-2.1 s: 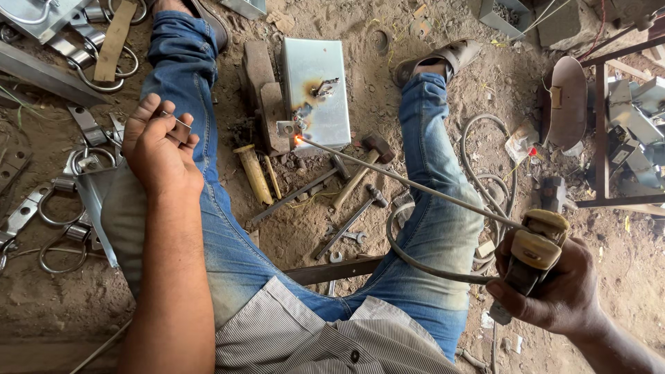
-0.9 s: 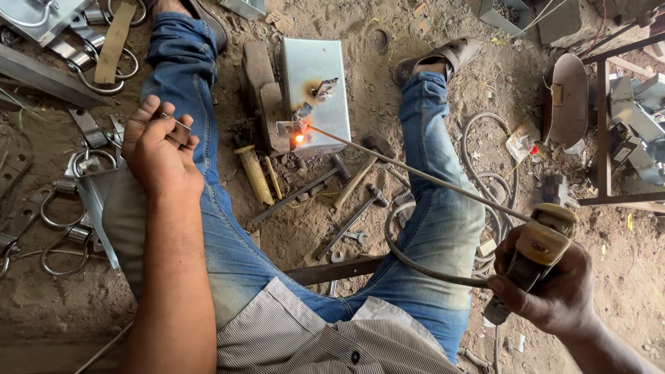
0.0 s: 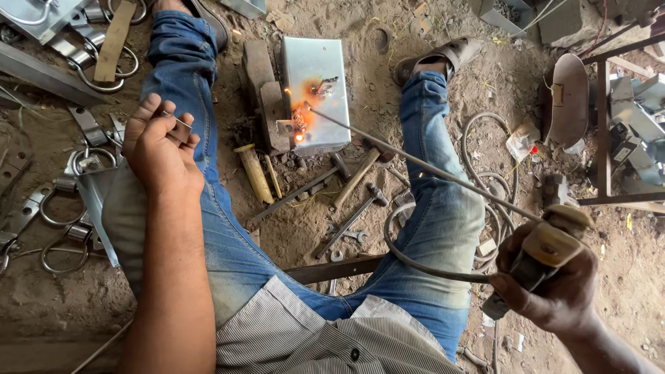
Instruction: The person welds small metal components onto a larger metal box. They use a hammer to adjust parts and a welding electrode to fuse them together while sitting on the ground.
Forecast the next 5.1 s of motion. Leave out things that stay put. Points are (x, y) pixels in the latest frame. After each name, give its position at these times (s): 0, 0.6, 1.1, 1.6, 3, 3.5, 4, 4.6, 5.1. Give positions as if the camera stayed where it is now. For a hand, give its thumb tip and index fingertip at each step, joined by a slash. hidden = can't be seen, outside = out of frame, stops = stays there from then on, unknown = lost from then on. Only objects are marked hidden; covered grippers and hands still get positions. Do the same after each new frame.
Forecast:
welding electrode holder with rod: (543, 252) (526, 255) (527, 256) (540, 257) (433, 200) stops
galvanized metal box with welded fittings: (316, 95) (316, 95) (316, 95) (316, 95) (316, 95) (316, 95) (305, 92) stops
small metal tab with a hole: (178, 122) (176, 123) (177, 124) (176, 124) hidden hidden hidden hidden (290, 29)
left hand: (170, 122)/(154, 99) (170, 123)/(152, 100) (170, 121)/(152, 99) (169, 123)/(151, 101) (205, 103)/(204, 100) (254, 36)/(250, 36) (265, 45)/(265, 43) (282, 32)/(276, 31) (301, 43)/(307, 34)
right hand: (498, 284)/(509, 250) (484, 286)/(497, 262) (485, 288)/(496, 266) (490, 281)/(505, 260) (445, 186)/(429, 183) stops

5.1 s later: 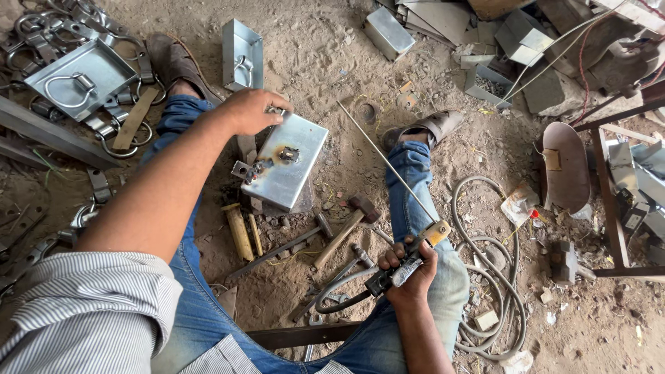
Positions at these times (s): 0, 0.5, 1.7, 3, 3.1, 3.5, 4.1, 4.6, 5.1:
welding electrode holder with rod: (412, 259) (411, 255) (409, 254) (404, 250) (405, 252) (403, 251) (404, 252) (403, 252) (399, 251)
galvanized metal box with welded fittings: (286, 161) (285, 160) (283, 165) (288, 170) (288, 174) stops
small metal tab with a hole: (275, 110) hidden hidden hidden hidden hidden hidden (243, 183) (249, 187)
left hand: (285, 121)/(291, 113) (235, 150)/(226, 148) (238, 153)/(233, 169) (258, 199)/(265, 208) (260, 205)/(266, 211) (272, 215)/(274, 226) (290, 264)/(291, 253) (249, 181)/(246, 166) (240, 180)/(242, 174)
right hand: (425, 245)/(409, 241) (424, 242)/(408, 240) (420, 240)/(405, 240) (414, 236)/(401, 237) (414, 235)/(401, 235) (413, 235)/(401, 235) stops

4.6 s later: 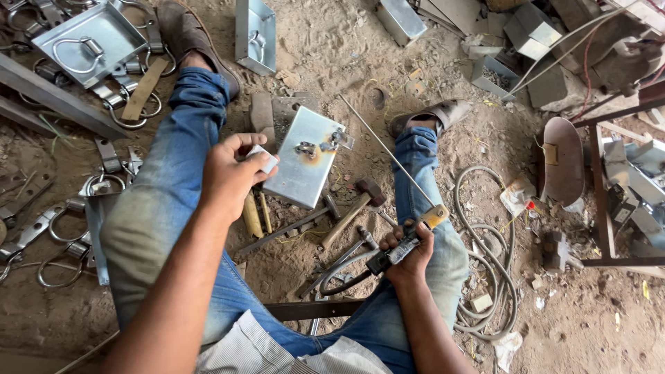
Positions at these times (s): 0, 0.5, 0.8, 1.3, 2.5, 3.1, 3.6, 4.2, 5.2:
welding electrode holder with rod: (410, 240) (406, 239) (405, 237) (439, 248) (483, 297) (476, 287) (468, 286) stops
small metal tab with a hole: (262, 159) (264, 164) (266, 165) (266, 166) (266, 169) stops
left hand: (268, 158)/(265, 142) (255, 156)/(257, 151) (253, 157)/(257, 153) (251, 156)/(255, 152) (247, 157)/(248, 153) stops
right hand: (420, 225)/(407, 225) (417, 225)/(405, 224) (415, 222)/(404, 223) (444, 244)/(436, 234) (448, 326)/(464, 290) (439, 320)/(457, 284) (434, 317)/(454, 282) stops

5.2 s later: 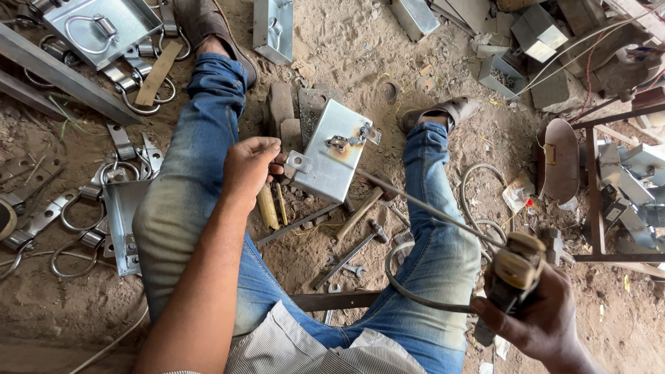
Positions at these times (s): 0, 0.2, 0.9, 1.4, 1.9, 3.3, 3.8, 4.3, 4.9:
left hand: (276, 145)/(279, 143) (277, 145)/(280, 142) (276, 145)/(279, 144) (285, 157)/(281, 146) (285, 157)/(279, 145) (281, 153)/(279, 145) (278, 151)/(279, 146) (276, 146)/(279, 145) (275, 144)/(279, 146)

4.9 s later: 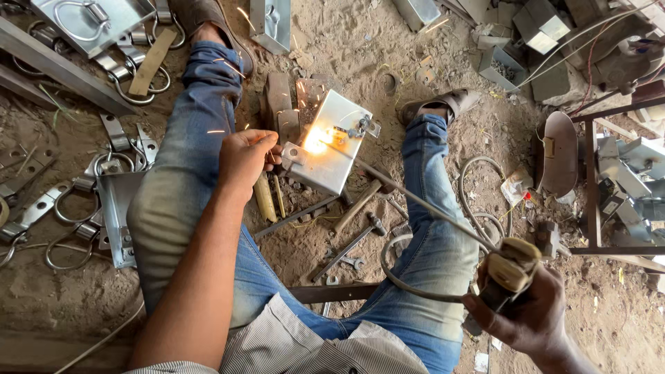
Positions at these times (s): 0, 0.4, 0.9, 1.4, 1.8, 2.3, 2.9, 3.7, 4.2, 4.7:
welding electrode holder with rod: (504, 276) (499, 278) (501, 278) (501, 280) (496, 271) (503, 277) (497, 276) (517, 276) (506, 282) (493, 278)
left hand: (273, 136)/(276, 138) (273, 136)/(277, 138) (273, 136)/(277, 138) (283, 148)/(277, 138) (282, 148)/(276, 137) (281, 147)/(275, 138) (282, 147)/(277, 138) (276, 142)/(276, 140) (283, 150)/(284, 146) (271, 136)/(272, 138)
right hand: (469, 302)/(486, 266) (466, 305)/(480, 272) (465, 302)/(481, 271) (466, 304)/(482, 273) (467, 301)/(481, 269) (467, 304)/(481, 273) (465, 302)/(476, 274) (473, 301)/(491, 274) (467, 306)/(480, 272) (460, 303)/(475, 283)

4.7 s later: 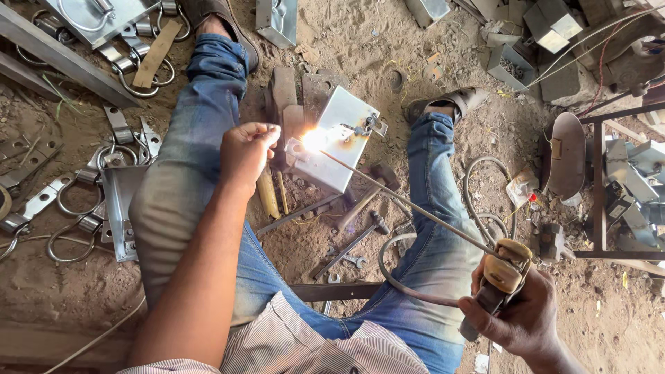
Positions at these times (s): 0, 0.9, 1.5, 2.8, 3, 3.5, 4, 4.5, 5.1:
welding electrode holder with rod: (499, 278) (519, 284) (493, 298) (492, 294) (509, 303) (500, 291) (494, 288) (492, 285) (498, 288)
left hand: (277, 130)/(277, 132) (243, 109)/(242, 110) (241, 108)/(242, 110) stops
right hand: (464, 303)/(480, 282) (481, 308)/(492, 277) (459, 321)/(473, 291) (458, 321)/(476, 285) (467, 319)/(495, 285) (465, 313)/(479, 287) (457, 310)/(475, 282) (459, 311)/(476, 271) (460, 308)/(477, 284)

